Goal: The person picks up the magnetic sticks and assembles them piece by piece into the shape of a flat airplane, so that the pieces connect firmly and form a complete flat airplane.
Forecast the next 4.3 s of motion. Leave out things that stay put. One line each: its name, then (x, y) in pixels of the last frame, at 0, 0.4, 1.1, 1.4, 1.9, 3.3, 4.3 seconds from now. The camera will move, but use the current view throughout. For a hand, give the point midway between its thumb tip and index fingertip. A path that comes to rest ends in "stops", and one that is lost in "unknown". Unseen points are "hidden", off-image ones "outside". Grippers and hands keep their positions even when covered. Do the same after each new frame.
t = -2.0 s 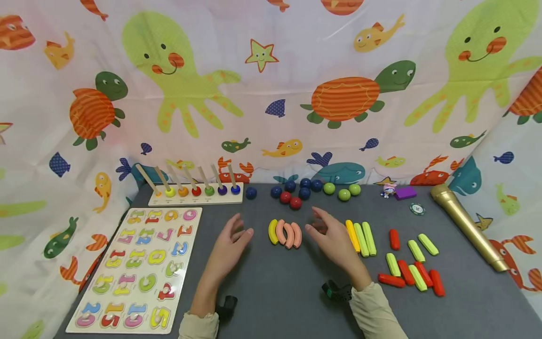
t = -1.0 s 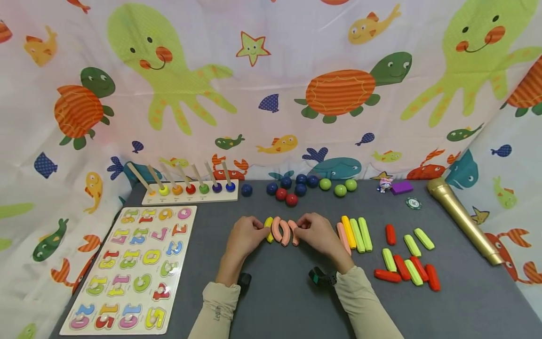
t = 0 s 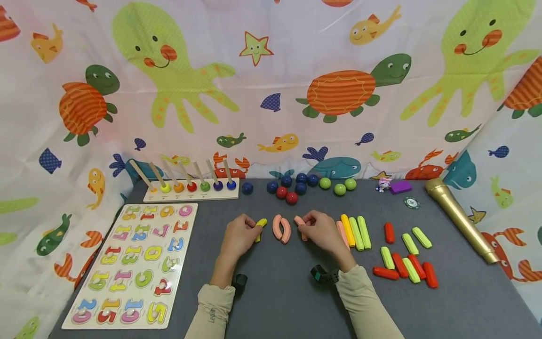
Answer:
pink curved magnetic stick: (276, 226) (276, 226) (276, 221) (276, 219) (271, 226) (250, 245) (214, 273)
pink curved magnetic stick: (301, 224) (300, 224) (300, 224) (301, 224) (286, 225) (265, 223) (218, 241)
left hand: (260, 227) (261, 223) (278, 226) (274, 226) (270, 231) (254, 239) (221, 249)
right hand: (302, 224) (302, 224) (302, 225) (303, 224) (288, 226) (269, 222) (231, 235)

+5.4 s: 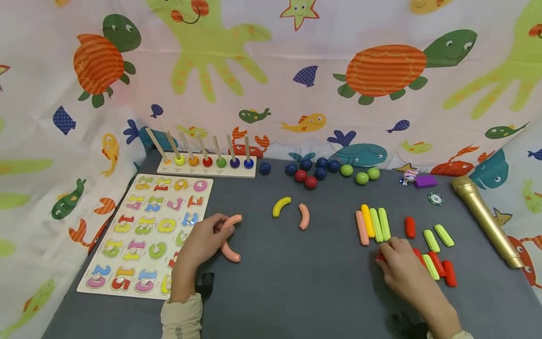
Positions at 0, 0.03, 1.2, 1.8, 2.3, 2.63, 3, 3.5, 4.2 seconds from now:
short red magnetic stick: (381, 257) (376, 254) (254, 223) stops
short red magnetic stick: (410, 227) (410, 227) (410, 227) (409, 222) (394, 213) (316, 236) (263, 260) (246, 262) (243, 261)
right hand: (375, 257) (369, 255) (281, 220) (406, 212) (389, 211) (317, 237) (264, 261) (245, 263) (245, 259)

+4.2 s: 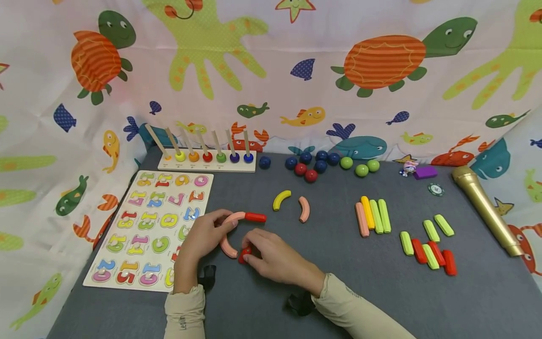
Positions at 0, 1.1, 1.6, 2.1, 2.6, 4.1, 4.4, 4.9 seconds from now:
pink curved magnetic stick: (234, 217) (226, 216) hidden hidden hidden (224, 225) stops
short red magnetic stick: (255, 218) (255, 218) (246, 214) (244, 216) (243, 215) (245, 219) stops
red magnetic ball: (311, 175) (311, 175) (310, 175) (294, 186) (260, 214) (262, 218) stops
red magnetic ball: (301, 169) (301, 169) (301, 169) (301, 169) (301, 169) (272, 245) (265, 255) (265, 259)
left hand: (239, 218) (231, 220) (246, 214) (246, 217) (245, 216) (250, 255) (252, 258) (253, 260)
right hand: (246, 252) (288, 228) (311, 177) (292, 186) (260, 214) (268, 245) (264, 253) (373, 229)

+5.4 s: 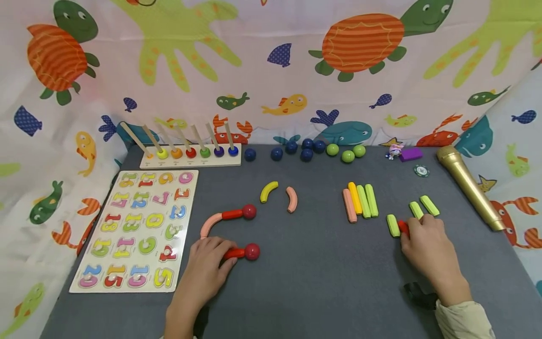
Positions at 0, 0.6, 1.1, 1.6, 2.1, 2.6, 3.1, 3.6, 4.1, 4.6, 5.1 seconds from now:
short red magnetic stick: (232, 215) (232, 215) (232, 215) (232, 215) (232, 215) (232, 215) (243, 217) stops
short red magnetic stick: (403, 227) (288, 262) (256, 271) (254, 277) stops
short red magnetic stick: (423, 235) (423, 235) (423, 235) (407, 220) (392, 207) (377, 193) (268, 194) (252, 197) stops
dark blue magnetic ball: (250, 154) (250, 154) (250, 154) (250, 154) (250, 154) (250, 154) (250, 154) (250, 154) (249, 156) (253, 177) (253, 184)
left hand: (241, 255) (241, 255) (241, 254) (242, 255) (241, 258) (245, 231) (254, 215) stops
right hand: (406, 231) (290, 260) (262, 267) (393, 220) (420, 225) (372, 189) (270, 184) (251, 179) (248, 162) (247, 178) (271, 190)

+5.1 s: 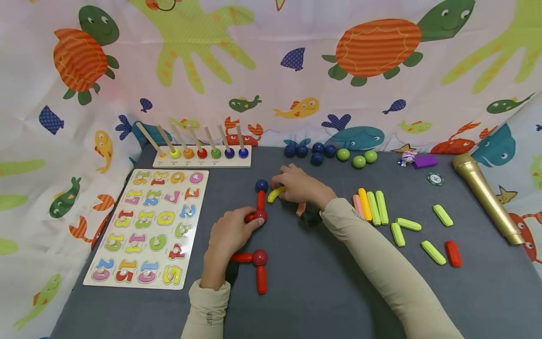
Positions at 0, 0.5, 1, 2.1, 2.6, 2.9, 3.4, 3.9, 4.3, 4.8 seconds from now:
yellow curved magnetic stick: (274, 194) (274, 180) (280, 183) (280, 183) (288, 187) (286, 183) (290, 184) (291, 184) (277, 178) (277, 178)
pink curved magnetic stick: (301, 209) (301, 209) (301, 209) (301, 209) (301, 209) (301, 209) (308, 209) (333, 190) stops
dark blue magnetic ball: (317, 159) (317, 159) hidden (295, 194) stops
long pink straight magnetic stick: (358, 206) (358, 206) (358, 206) (358, 206) (358, 206) (358, 206) (358, 206) (341, 210) (328, 213) (311, 216)
left hand: (264, 215) (263, 216) (263, 215) (262, 209) (289, 183) (288, 181) (288, 183) (289, 192) (302, 191) (298, 190)
right hand: (280, 192) (279, 182) (299, 164) (289, 195) (294, 191) (291, 189) (309, 207) (345, 192) (353, 204) (313, 212)

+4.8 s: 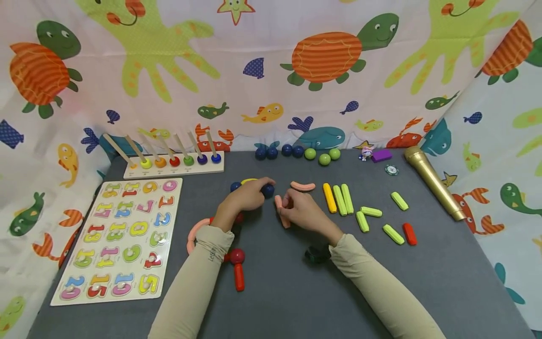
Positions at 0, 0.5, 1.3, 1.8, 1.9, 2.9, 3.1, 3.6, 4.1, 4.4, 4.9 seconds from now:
dark blue magnetic ball: (268, 190) (267, 184) (263, 180) stops
dark blue magnetic ball: (272, 153) (272, 153) (271, 156) (286, 196) (280, 214) (277, 218) stops
long pink straight magnetic stick: (281, 211) (271, 204) (267, 197) stops
short light green magnetic stick: (371, 211) (371, 211) (371, 211) (371, 211) (371, 211) (371, 211) (370, 211) (366, 200) (267, 210) (250, 214) (253, 214)
left hand: (270, 189) (268, 184) (279, 211) (273, 201) (272, 201) (242, 214) stops
right hand: (284, 208) (274, 202) (274, 161) (284, 195) (283, 211) (365, 209) (376, 214) (363, 202) (269, 213) (253, 216) (273, 219)

